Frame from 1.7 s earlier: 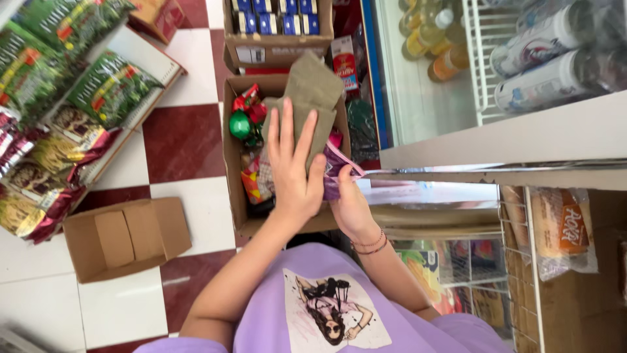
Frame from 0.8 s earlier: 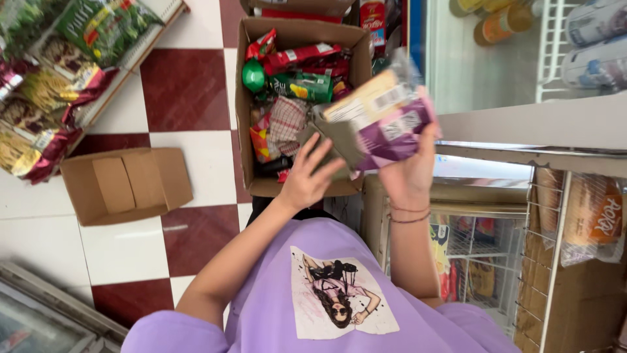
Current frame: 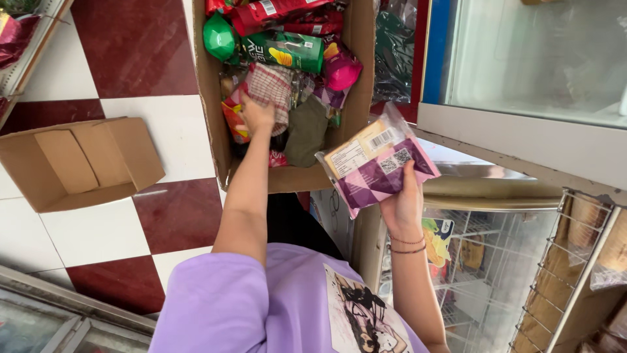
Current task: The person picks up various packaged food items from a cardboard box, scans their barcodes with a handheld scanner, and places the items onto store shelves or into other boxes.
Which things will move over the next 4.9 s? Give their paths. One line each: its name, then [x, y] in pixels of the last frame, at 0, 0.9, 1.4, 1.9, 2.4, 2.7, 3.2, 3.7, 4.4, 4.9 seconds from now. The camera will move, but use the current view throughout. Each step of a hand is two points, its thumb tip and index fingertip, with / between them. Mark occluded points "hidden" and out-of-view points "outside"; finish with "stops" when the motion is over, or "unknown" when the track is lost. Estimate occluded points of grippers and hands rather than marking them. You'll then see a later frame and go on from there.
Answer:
purple Aoka bread packet: [377, 162] [371, 158] [390, 185] [422, 211] [428, 230] [468, 274] [430, 240] [424, 229] [363, 189] [330, 188]
red and white checkered cloth: [268, 91] [370, 248] [423, 344] [380, 295] [397, 289] outside [454, 334] [359, 266] [273, 126] [273, 126]
left hand: [271, 99]/[239, 87] [354, 237]/[359, 191] [386, 287]/[397, 252] [363, 270]/[353, 235] [395, 271]/[368, 222] [405, 312]/[426, 317] [408, 312]/[438, 282] [348, 263]/[359, 253] [325, 164]/[330, 151] [301, 183]/[321, 170]
right hand: [411, 161]/[402, 146] [380, 171]/[357, 154] [437, 214]/[390, 193] [487, 233]/[460, 196] [452, 242]/[467, 207] [510, 280]/[453, 242] [455, 265]/[431, 228] [484, 247]/[471, 206] [364, 206]/[377, 178] [346, 202]/[345, 178]

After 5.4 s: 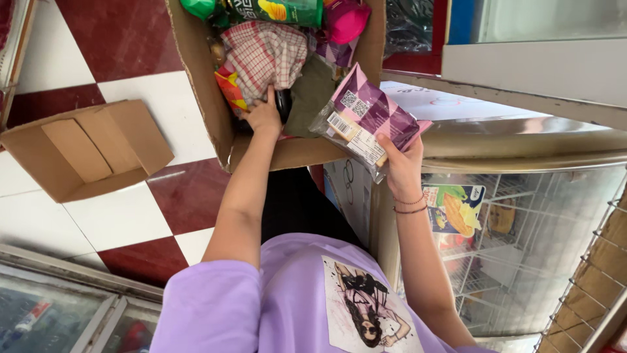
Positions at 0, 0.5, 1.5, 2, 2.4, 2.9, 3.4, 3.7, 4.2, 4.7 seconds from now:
purple Aoka bread packet: [370, 120] [370, 117] [423, 132] [430, 194] [422, 215] [395, 265] [526, 196] [509, 177] [512, 180] [559, 236]
black barcode scanner: [279, 103] [284, 105] [354, 189] [372, 185] [376, 161] [419, 236] [426, 237] [409, 177] [440, 172] [513, 229]
left hand: [273, 114]/[267, 86] [288, 127]/[274, 81] [357, 216]/[351, 192] [368, 218]/[389, 175] [356, 193]/[375, 152] [371, 255]/[417, 225] [377, 255]/[459, 181] [373, 208]/[410, 171] [389, 207]/[444, 149] [426, 252]/[514, 167]
right hand: [380, 136]/[391, 118] [380, 134]/[392, 116] [431, 157]/[449, 134] [415, 216]/[418, 221] [422, 266]/[475, 266] [445, 252]/[456, 227] [521, 207]/[554, 187] [514, 215]/[551, 184] [542, 212]/[507, 197] [504, 265]/[583, 233]

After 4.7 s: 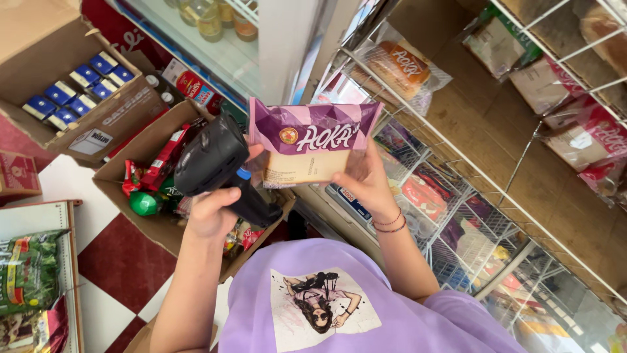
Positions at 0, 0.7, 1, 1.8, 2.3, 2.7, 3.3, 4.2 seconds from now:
purple Aoka bread packet: [313, 142] [424, 121] [461, 108] [504, 66] [521, 50] [540, 53] [605, 57] [589, 146]
black barcode scanner: [214, 159] [315, 186] [328, 185] [347, 163] [358, 167] [375, 169] [428, 160] [432, 227]
left hand: [236, 198]/[239, 142] [336, 215]/[329, 141] [355, 200]/[358, 150] [357, 146]/[358, 94] [372, 132]/[374, 83] [409, 153]/[382, 73] [462, 150]/[452, 65] [447, 197]/[455, 160]
right hand: [337, 177]/[351, 129] [418, 183]/[460, 140] [437, 183]/[497, 143] [479, 151]/[541, 123] [521, 144]/[566, 136] [533, 149]/[577, 142] [585, 148]/[616, 153] [544, 227]/[572, 232]

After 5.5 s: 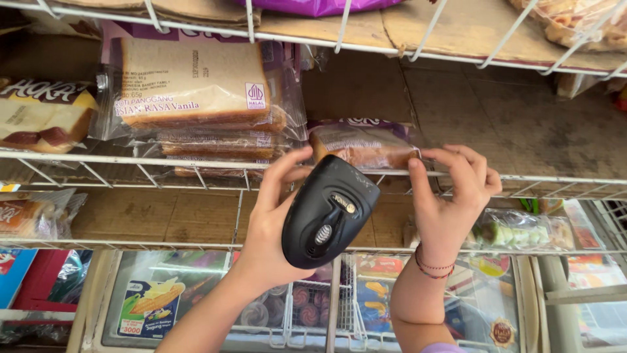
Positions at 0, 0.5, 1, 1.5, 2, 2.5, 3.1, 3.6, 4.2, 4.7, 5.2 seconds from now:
purple Aoka bread packet: [364, 145] [355, 132] [355, 132] hidden hidden hidden hidden hidden hidden hidden hidden
black barcode scanner: [328, 213] [329, 196] [341, 221] [123, 349] outside outside outside outside stops
left hand: [335, 235]/[330, 193] [326, 225]/[315, 170] [323, 259]/[313, 201] outside/[132, 341] outside outside outside outside outside outside outside
right hand: [411, 161]/[426, 155] [407, 137]/[411, 152] [416, 170]/[420, 174] [167, 315]/[186, 284] outside outside [94, 352]/[96, 341] outside outside outside outside

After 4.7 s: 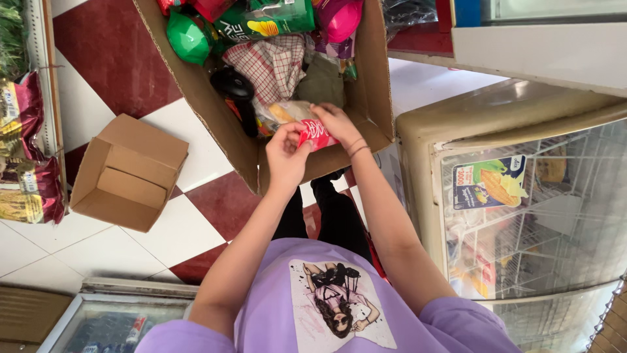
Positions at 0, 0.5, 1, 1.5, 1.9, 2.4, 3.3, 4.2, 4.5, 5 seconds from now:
olive green cloth: [321, 81] [321, 81] [321, 81] [321, 81] [324, 79] [327, 69] [363, 240] outside outside outside
red Aoka bread packet: [306, 126] [306, 131] [318, 132] [356, 119] [399, 157] [391, 177] [383, 162] [379, 213] [390, 220] [388, 221]
left hand: [309, 143]/[304, 128] [296, 140]/[262, 95] [293, 130]/[285, 109] [323, 143]/[318, 124] [333, 104]/[322, 79] [320, 94]/[327, 69] [385, 290]/[380, 265] outside outside outside/[349, 344]
right hand: [313, 109]/[314, 106] [328, 128]/[331, 105] [364, 122]/[357, 124] [400, 140]/[389, 98] [423, 151]/[433, 136] [420, 164]/[425, 150] [406, 226]/[384, 195] [434, 343]/[389, 303] outside [475, 328]/[441, 291]

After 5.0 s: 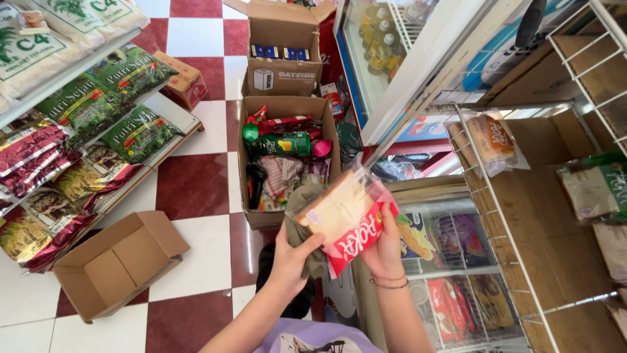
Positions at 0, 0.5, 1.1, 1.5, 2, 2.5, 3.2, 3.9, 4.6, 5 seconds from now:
olive green cloth: [304, 221] [352, 236] [336, 198] [341, 204] [338, 206] [279, 208] [290, 189] [283, 168] hidden hidden
red and white checkered cloth: [280, 174] [280, 174] [280, 174] [280, 174] [280, 174] [280, 174] [280, 174] [297, 149] [294, 148] [302, 173]
red Aoka bread packet: [348, 218] [346, 197] [330, 186] [320, 180] [314, 184] [343, 189] [330, 170] [321, 183] [305, 123] [307, 134]
left hand: [321, 235]/[310, 209] [330, 264]/[358, 255] [340, 237]/[335, 199] [348, 242]/[347, 210] [350, 253]/[354, 221] [275, 202]/[270, 190] [293, 195]/[294, 179] [289, 143]/[290, 136] [293, 170]/[301, 143] [298, 204]/[305, 183]
right hand: [388, 204]/[369, 188] [397, 205]/[369, 194] [344, 228]/[328, 221] [370, 212]/[344, 200] [372, 202]/[346, 187] [390, 184]/[368, 173] [365, 164]/[348, 160] [346, 182]/[336, 178] [332, 141]/[312, 135] [336, 149]/[325, 136]

